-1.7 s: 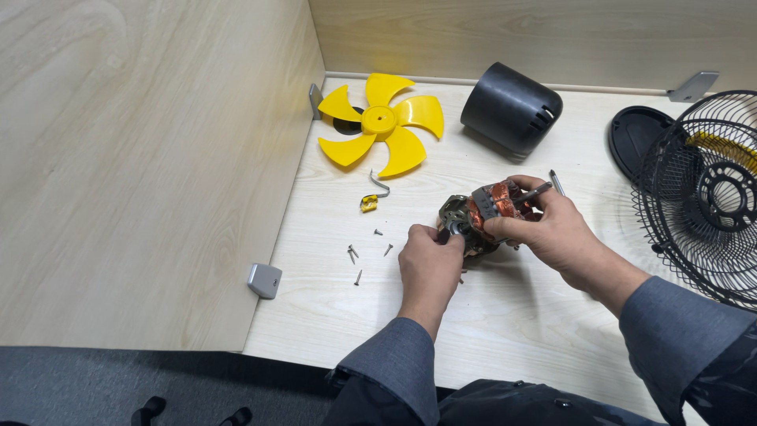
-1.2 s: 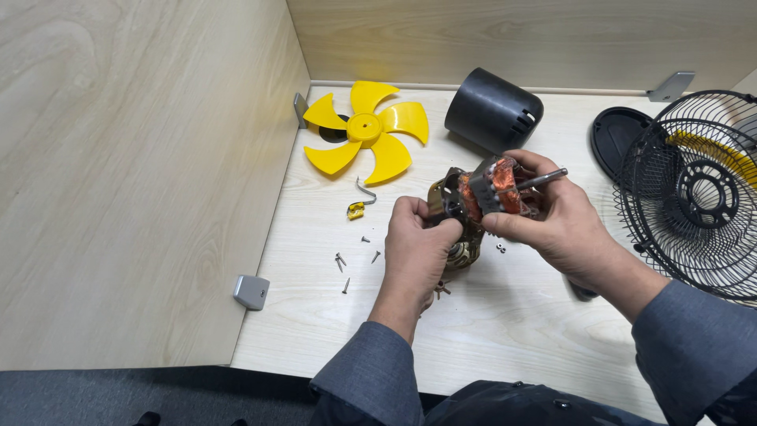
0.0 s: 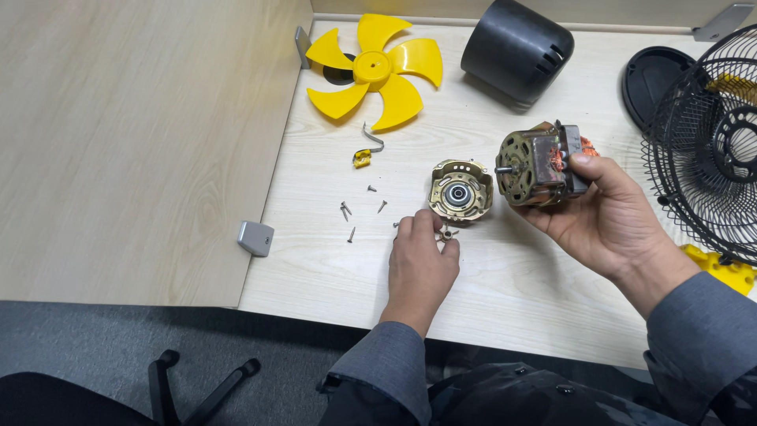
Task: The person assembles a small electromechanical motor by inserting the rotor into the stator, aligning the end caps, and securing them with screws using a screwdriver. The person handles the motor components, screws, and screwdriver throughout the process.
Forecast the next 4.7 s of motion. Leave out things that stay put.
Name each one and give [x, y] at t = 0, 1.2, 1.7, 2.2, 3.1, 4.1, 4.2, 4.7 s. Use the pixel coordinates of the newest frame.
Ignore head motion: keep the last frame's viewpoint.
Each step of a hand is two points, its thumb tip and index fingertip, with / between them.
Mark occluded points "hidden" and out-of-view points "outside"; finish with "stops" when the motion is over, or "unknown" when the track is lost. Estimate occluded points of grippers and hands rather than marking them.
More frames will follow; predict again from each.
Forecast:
copper-wound stator: [571, 160] [586, 143] [561, 167] [575, 148] [577, 139] [530, 154] [556, 153] [553, 172]
rotor with steel shaft: [544, 166] [571, 148] [555, 169] [567, 153] [560, 143] [546, 155] [561, 156] [562, 173]
metal motor end cap with dark bracket: [528, 167] [535, 149] [516, 170] [530, 153] [533, 143] [494, 163] [514, 161] [514, 178]
small tan plastic finned spacer: [447, 234] [487, 152] [489, 159] [482, 149] [500, 142] hidden hidden hidden
left hand: [453, 244]/[436, 229] [486, 166]/[481, 142] [475, 158]/[480, 143] [481, 160]/[477, 139] [528, 160]/[493, 113] [498, 141]/[480, 150] [489, 146]/[468, 147] [530, 177]/[519, 177]
right hand: [570, 156]/[542, 143] [583, 146]/[553, 127] [558, 171]/[542, 147] [574, 150]/[560, 126] [588, 130]/[547, 126] [537, 165]/[564, 126] [564, 156]/[571, 131] [566, 172]/[562, 149]

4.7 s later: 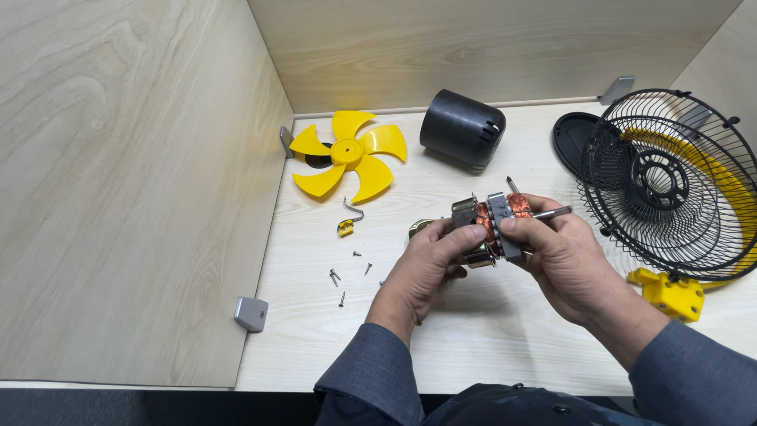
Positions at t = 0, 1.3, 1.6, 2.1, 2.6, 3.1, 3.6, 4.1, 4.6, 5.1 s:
copper-wound stator: [502, 222] [495, 253] [490, 249] [559, 206] [553, 232] [537, 236] [536, 241] [534, 247] [520, 258] [534, 255]
rotor with steel shaft: [509, 222] [450, 220] [445, 217] [524, 157] [520, 179] [494, 190] [492, 200] [490, 204] [468, 221] [486, 218]
metal motor end cap with dark bracket: [471, 231] [432, 220] [427, 217] [404, 211] hidden hidden hidden hidden hidden hidden
small tan plastic finned spacer: hidden hidden hidden hidden hidden [436, 189] [448, 200] [465, 203] [450, 222] [472, 218]
left hand: [480, 229]/[478, 229] [436, 219]/[436, 214] [423, 210]/[438, 215] [391, 203]/[406, 217] [412, 223]/[398, 212] [444, 194]/[435, 170] [462, 208]/[451, 182] [461, 216]/[460, 178] [452, 231]/[446, 222] [448, 277]/[392, 238]
right hand: [509, 221]/[507, 203] [484, 207]/[468, 221] [486, 210]/[471, 214] [575, 152]/[547, 163] [568, 177]/[540, 187] [548, 182]/[522, 193] [544, 192]/[516, 199] [543, 195]/[513, 205] [514, 204]/[494, 223] [526, 206]/[513, 223]

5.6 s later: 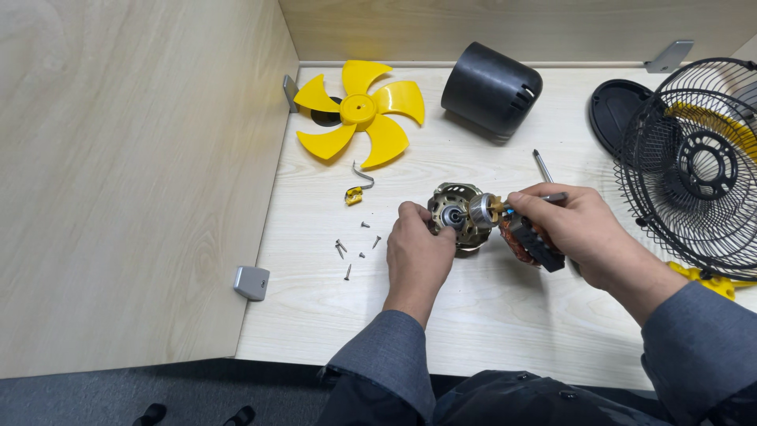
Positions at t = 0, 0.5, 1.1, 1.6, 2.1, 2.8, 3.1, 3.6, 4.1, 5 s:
copper-wound stator: [531, 243] [540, 228] [552, 219] [575, 194] [556, 227] [563, 202] [556, 231] [557, 227] [598, 170] [552, 257]
rotor with steel shaft: [483, 211] [484, 201] [492, 194] [507, 181] [506, 167] [497, 184] [501, 175] [484, 170] [453, 157] [455, 178]
metal motor end cap with dark bracket: [453, 214] [460, 200] [469, 188] [481, 169] [471, 153] [484, 174] [487, 166] [467, 167] [440, 164] [451, 192]
left hand: [450, 231]/[425, 217] [452, 209]/[435, 194] [469, 212]/[447, 181] [476, 202]/[459, 160] [475, 192]/[453, 147] [482, 212]/[466, 162] [486, 202]/[470, 151] [473, 177]/[460, 151] [433, 162]/[434, 159] [412, 157]/[450, 166]
right hand: [517, 198]/[508, 207] [520, 189]/[512, 202] [531, 202]/[527, 195] [548, 202]/[539, 186] [554, 170]/[527, 187] [533, 209]/[531, 195] [541, 187]/[524, 194] [539, 159]/[510, 192] [605, 113]/[558, 139] [514, 189]/[510, 157]

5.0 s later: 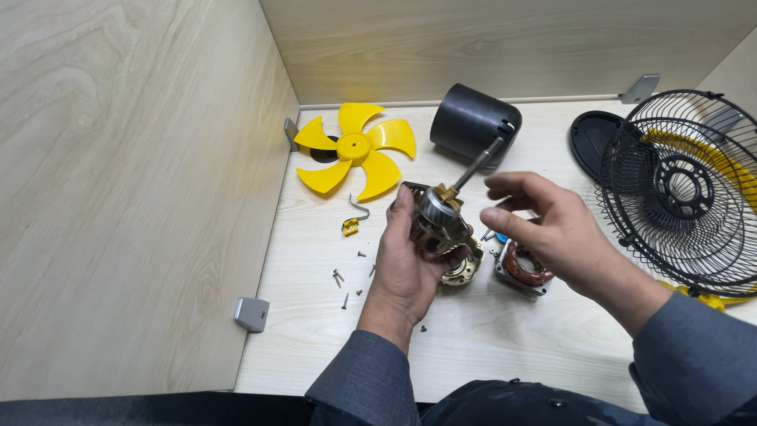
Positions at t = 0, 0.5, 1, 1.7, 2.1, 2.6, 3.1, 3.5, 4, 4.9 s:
rotor with steel shaft: [439, 208] [464, 214] [486, 195] [502, 193] [516, 182] [515, 189] [506, 205] [506, 211] [525, 199] [490, 217]
metal motor end cap with dark bracket: [435, 221] [453, 224] [464, 209] [480, 200] [446, 209] [469, 222] [485, 236] [485, 239] [472, 223] [466, 222]
small tan plastic finned spacer: hidden hidden hidden hidden [494, 187] [494, 192] [488, 208] [486, 213] [505, 205] hidden
left hand: [398, 191]/[434, 198] [432, 179]/[456, 189] [434, 185]/[458, 193] [494, 198]/[471, 151] [436, 193]/[434, 160] [455, 200]/[459, 172] [481, 209]/[481, 224] [475, 207]/[484, 212] [451, 181]/[435, 173] [457, 195]/[448, 174]
right hand: [492, 217]/[490, 188] [480, 235]/[474, 185] [493, 211]/[491, 182] [515, 208]/[500, 176] [527, 199]/[517, 158] [531, 201]/[514, 167] [517, 205]/[512, 185] [517, 223]/[521, 176] [533, 214]/[540, 173] [493, 248]/[500, 201]

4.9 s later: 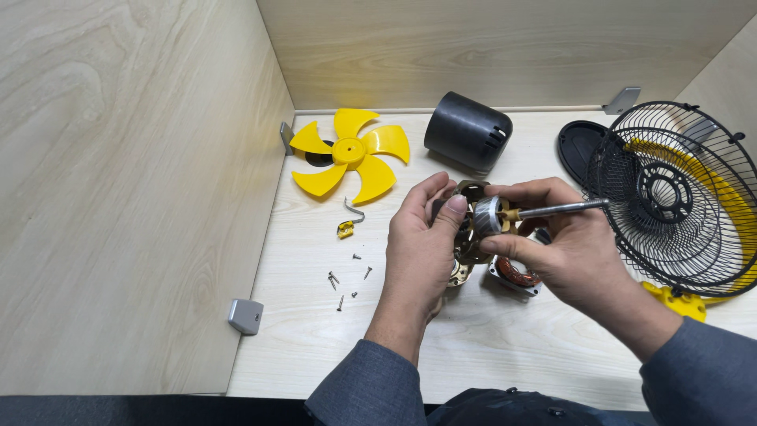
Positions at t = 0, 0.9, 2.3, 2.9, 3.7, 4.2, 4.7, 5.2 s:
copper-wound stator: [518, 266] hidden [577, 192] [572, 161] [603, 181] [632, 204] [613, 234] [532, 253]
rotor with steel shaft: [488, 217] [466, 234] [470, 222] [477, 206] [506, 283] [500, 273] [505, 268] [497, 261]
metal motor end cap with dark bracket: [465, 221] [450, 237] [460, 231] [462, 214] [501, 288] [497, 278] [504, 272] [488, 266]
left hand: [457, 193]/[447, 174] [433, 214]/[454, 214] [445, 213]/[458, 213] [456, 200]/[460, 200] [528, 302]/[483, 257] [523, 288]/[474, 257] [524, 285]/[474, 257] [509, 288]/[465, 253]
right hand: [491, 247]/[499, 201] [468, 264]/[464, 212] [611, 189]/[575, 178] [600, 156]/[568, 157] [666, 163]/[585, 164] [692, 180]/[607, 184] [605, 224]/[607, 199] [499, 275]/[535, 227]

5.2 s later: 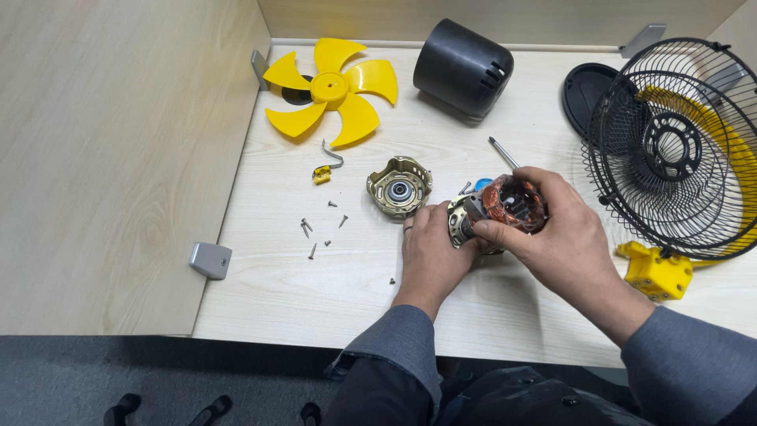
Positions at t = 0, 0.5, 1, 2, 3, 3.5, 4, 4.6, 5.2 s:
copper-wound stator: [511, 206] [490, 210] [489, 213] [490, 214] [491, 210] [493, 211] [490, 218] [495, 219] [507, 205]
rotor with steel shaft: [480, 215] [488, 217] [490, 218] [491, 219] [492, 215] [494, 215] [494, 218] [496, 219] [512, 203]
metal motor end cap with dark bracket: [470, 221] [466, 226] [467, 228] [469, 227] [468, 224] [472, 227] [471, 228] [475, 230] [498, 228]
left hand: [489, 245]/[447, 206] [481, 268]/[448, 210] [480, 266]/[443, 217] [483, 266]/[447, 209] [483, 262]/[449, 201] [469, 252]/[450, 205] [463, 253]/[450, 205] [466, 253]/[456, 204] [489, 212]/[472, 205]
right hand: [478, 231]/[523, 180] [460, 238]/[502, 179] [469, 245]/[509, 182] [475, 254]/[500, 180] [477, 244]/[503, 188] [485, 241]/[500, 187] [480, 254]/[497, 183] [485, 254]/[506, 191] [525, 219]/[510, 203]

